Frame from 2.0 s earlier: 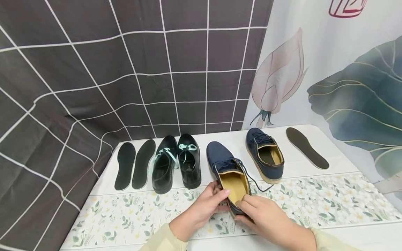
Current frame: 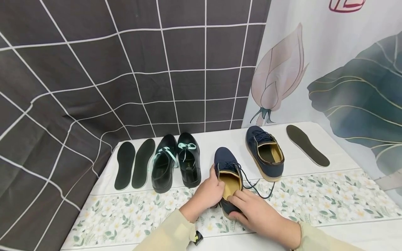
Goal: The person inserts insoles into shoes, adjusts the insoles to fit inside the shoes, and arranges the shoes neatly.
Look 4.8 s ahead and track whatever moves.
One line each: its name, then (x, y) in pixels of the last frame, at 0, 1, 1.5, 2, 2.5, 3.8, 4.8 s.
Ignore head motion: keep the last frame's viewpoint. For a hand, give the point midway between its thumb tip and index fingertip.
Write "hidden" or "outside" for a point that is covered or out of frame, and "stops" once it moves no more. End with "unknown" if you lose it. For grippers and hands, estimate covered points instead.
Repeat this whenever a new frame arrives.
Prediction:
dark olive insole: (308, 145) (308, 145) (308, 145) (305, 144) (307, 146) (309, 156) (307, 154)
right hand: (230, 210) (251, 189) (283, 160) (303, 154) (311, 150) (311, 162) (308, 156)

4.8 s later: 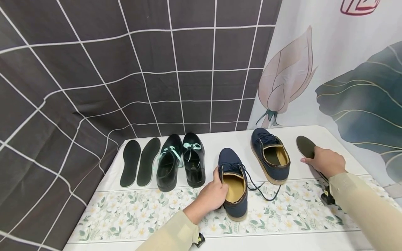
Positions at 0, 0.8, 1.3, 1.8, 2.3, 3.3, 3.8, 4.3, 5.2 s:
dark olive insole: (314, 158) (313, 161) (314, 162) (316, 163) (315, 163) (279, 198) (267, 212) (261, 211) (241, 200)
right hand: (314, 160) (313, 162) (316, 161) (317, 163) (316, 163) (266, 185) (252, 203) (245, 202) (238, 195)

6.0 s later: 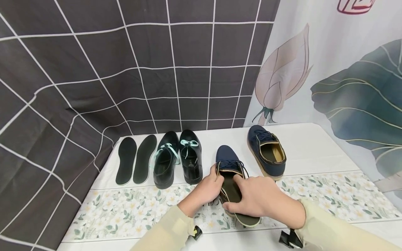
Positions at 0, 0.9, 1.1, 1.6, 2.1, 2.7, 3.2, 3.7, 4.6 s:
dark olive insole: (237, 196) (236, 193) (233, 190) (230, 188) (231, 188) (232, 184) (229, 179) (229, 178) (231, 183)
right hand: (234, 198) (241, 196) (238, 194) (233, 189) (230, 189) (236, 199) (233, 191) (231, 189) (224, 202)

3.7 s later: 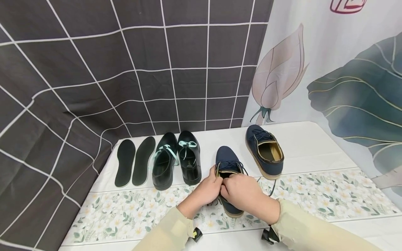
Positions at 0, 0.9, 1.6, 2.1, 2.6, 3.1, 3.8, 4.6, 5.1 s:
navy lace-up shoe with tan lining: (230, 177) (229, 178) (230, 178) (230, 178) (230, 178) (231, 179) (231, 179) (238, 174) (248, 164)
dark olive insole: (227, 178) (229, 182) (230, 183) (231, 183) (232, 184) (233, 184) (234, 185) (241, 183) (257, 178)
right hand: (229, 189) (223, 202) (231, 207) (230, 207) (234, 208) (237, 209) (238, 209) (247, 209) (265, 203)

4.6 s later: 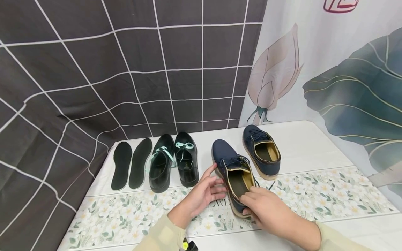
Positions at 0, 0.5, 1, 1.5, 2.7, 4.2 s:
navy lace-up shoe with tan lining: (234, 176) (244, 166) (269, 152) (289, 142) (288, 148) (286, 149)
dark olive insole: (238, 185) (253, 180) (279, 165) (298, 152) (293, 151) (289, 151)
left hand: (219, 172) (224, 167) (225, 174) (217, 178) (214, 183) (205, 185)
right hand: (245, 210) (261, 205) (287, 188) (305, 173) (299, 168) (270, 162)

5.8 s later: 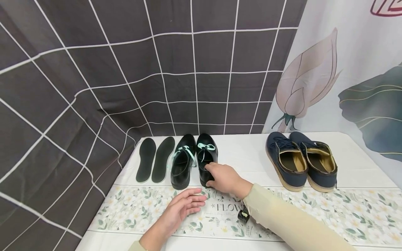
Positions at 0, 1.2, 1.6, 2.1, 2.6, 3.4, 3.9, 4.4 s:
black leather shoe with mint laces: (207, 160) (206, 161) (207, 166) (214, 170) (226, 176) (230, 178) stops
left hand: (200, 194) (196, 187) (196, 178) (208, 174) (222, 177) (226, 178) stops
right hand: (208, 176) (210, 189) (213, 198) (223, 209) (234, 211) (235, 209) (235, 176) (235, 176)

